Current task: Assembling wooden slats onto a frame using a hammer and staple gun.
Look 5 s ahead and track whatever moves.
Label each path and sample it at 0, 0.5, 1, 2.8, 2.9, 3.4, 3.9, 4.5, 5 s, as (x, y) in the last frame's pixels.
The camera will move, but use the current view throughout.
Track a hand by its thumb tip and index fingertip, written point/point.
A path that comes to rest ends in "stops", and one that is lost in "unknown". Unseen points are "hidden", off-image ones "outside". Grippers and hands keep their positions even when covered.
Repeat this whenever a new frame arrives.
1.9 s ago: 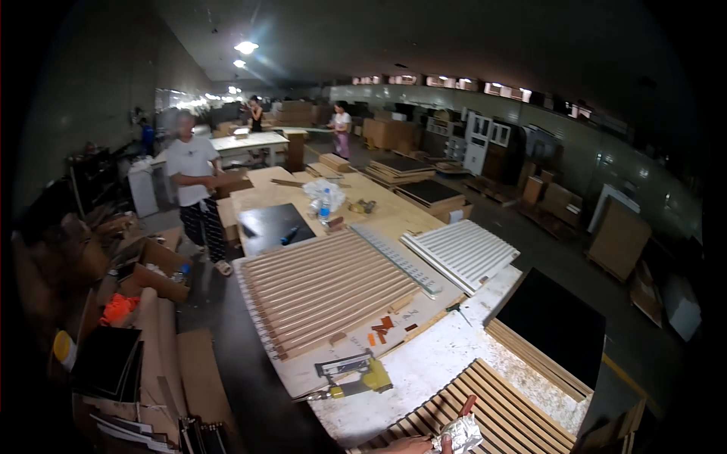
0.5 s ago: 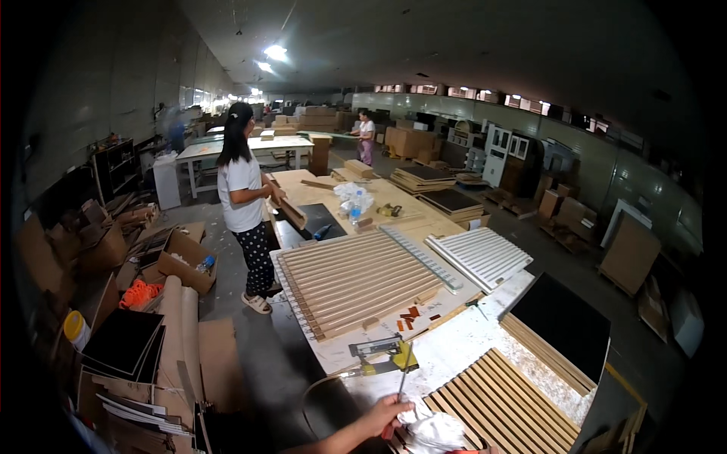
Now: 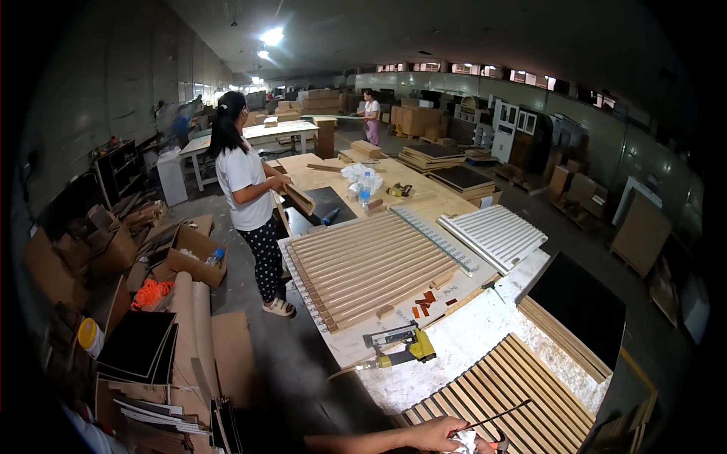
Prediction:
white cloth rag: (465, 443) (460, 434) (450, 438) outside outside outside outside outside outside
red-handled screwdriver: (479, 423) (455, 401) (450, 398) outside outside outside outside (514, 453) outside
left hand: (450, 442)/(464, 436) (454, 426)/(456, 414) (445, 423)/(450, 419) outside outside outside outside (496, 453)/(502, 450) outside
right hand: outside/(463, 441) outside/(474, 441) outside/(458, 448) outside outside outside outside outside outside

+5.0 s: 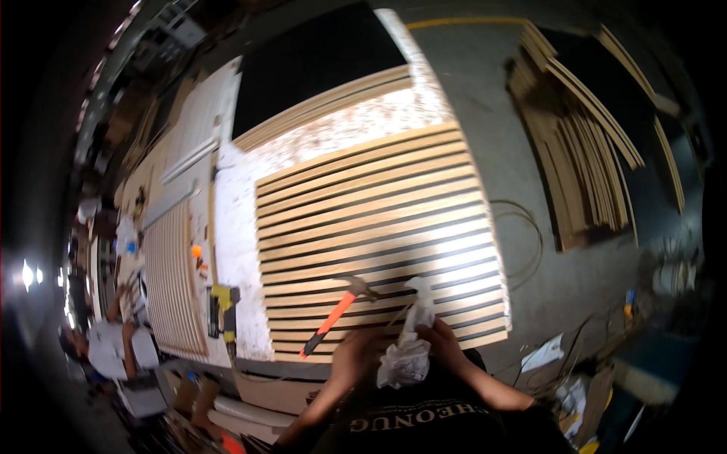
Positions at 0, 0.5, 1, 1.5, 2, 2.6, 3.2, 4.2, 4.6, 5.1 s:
white cloth rag: (409, 344) (410, 306) (360, 261) (342, 225) (372, 194) (436, 166) (360, 204) (223, 207) stops
left hand: (377, 346)/(381, 332) (418, 350)/(401, 307) (374, 292)/(372, 282) (337, 262)/(328, 225) (349, 227)/(361, 190) (409, 187)/(428, 159) (352, 234)/(351, 201) (274, 264)/(261, 246) (330, 315)/(309, 295) (319, 318)/(326, 302)
right hand: (420, 328)/(413, 322) (418, 329)/(426, 298) (407, 328)/(411, 279) (450, 238)/(465, 215) (448, 240)/(463, 219) (450, 239)/(465, 215) (476, 259)/(493, 247) (479, 253)/(495, 242) (473, 257)/(491, 241) (469, 199)/(492, 184)

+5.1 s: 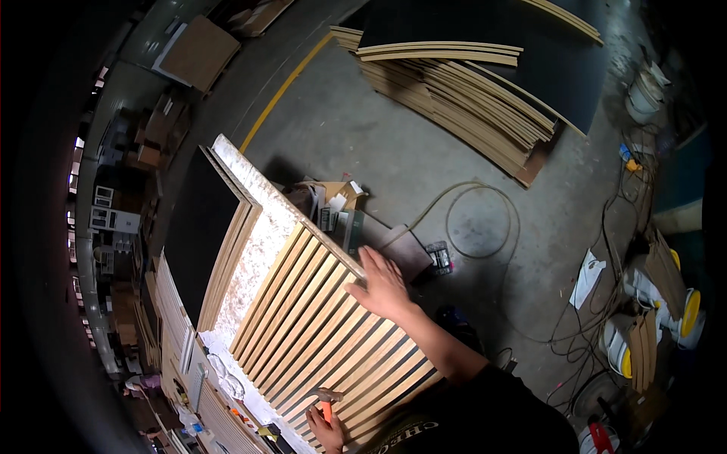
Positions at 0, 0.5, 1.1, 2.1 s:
orange-handled claw hammer: (328, 415) (331, 419) (313, 422) (251, 383)
left hand: (330, 420)/(328, 406) (336, 423)/(318, 415) (332, 411)/(325, 409) (259, 375)/(257, 369)
right hand: (352, 284)/(369, 248) (315, 253)/(318, 230) (334, 235)/(328, 217) (344, 203)/(353, 201)

